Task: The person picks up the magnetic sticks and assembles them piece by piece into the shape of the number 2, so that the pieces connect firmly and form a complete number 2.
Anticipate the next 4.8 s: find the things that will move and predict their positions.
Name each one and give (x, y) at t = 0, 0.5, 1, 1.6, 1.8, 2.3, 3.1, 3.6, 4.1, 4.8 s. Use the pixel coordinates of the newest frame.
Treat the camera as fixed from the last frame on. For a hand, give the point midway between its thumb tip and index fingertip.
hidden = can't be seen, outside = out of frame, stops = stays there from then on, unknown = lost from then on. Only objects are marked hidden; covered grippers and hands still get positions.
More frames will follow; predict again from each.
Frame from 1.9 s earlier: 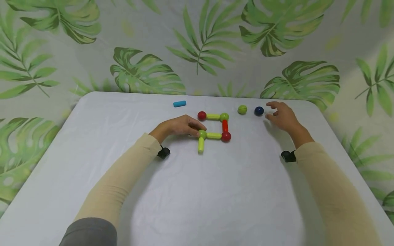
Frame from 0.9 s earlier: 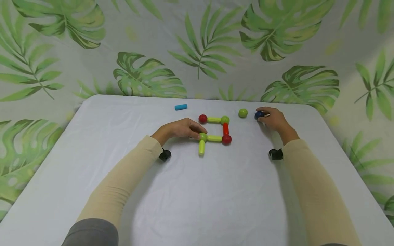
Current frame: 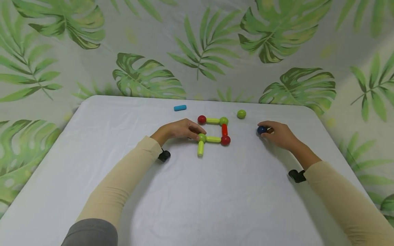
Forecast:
dark blue magnetic ball: (262, 131) (242, 156) (223, 163) (208, 163) (206, 164) (205, 163) (201, 161) stops
right hand: (261, 130) (243, 158) (225, 163) (211, 163) (210, 164) (208, 163) (205, 162) (205, 161) (219, 150) (227, 137)

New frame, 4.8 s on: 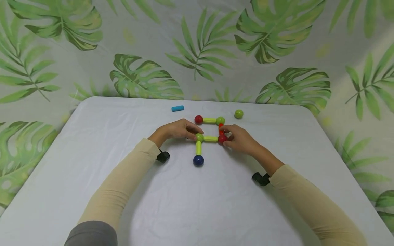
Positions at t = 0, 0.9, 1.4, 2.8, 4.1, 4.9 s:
light blue magnetic stick: (177, 108) (177, 108) (177, 108) (178, 116) (197, 136) (212, 149)
left hand: (202, 137) (202, 135) (179, 108) (182, 115) (203, 134) (218, 149)

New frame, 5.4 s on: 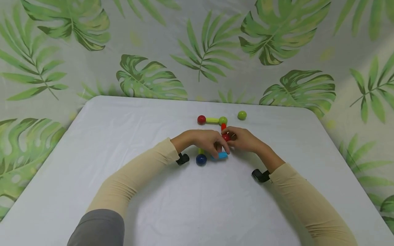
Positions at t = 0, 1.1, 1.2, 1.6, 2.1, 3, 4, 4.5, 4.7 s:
light blue magnetic stick: (220, 156) (215, 158) (215, 159) (215, 158) (215, 159) stops
left hand: (225, 155) (222, 158) (222, 158) (222, 157) (218, 159) (204, 159) stops

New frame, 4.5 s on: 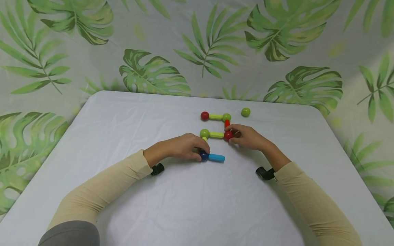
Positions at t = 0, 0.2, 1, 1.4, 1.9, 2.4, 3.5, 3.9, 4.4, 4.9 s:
green magnetic ball: (246, 112) (246, 112) (246, 112) (246, 112) (246, 112) (245, 113) (251, 128) (250, 138) (246, 153) (236, 155)
right hand: (230, 136) (230, 135) (229, 135) (237, 129) (251, 105) (247, 112) (249, 128) (250, 138) (246, 153) (235, 156)

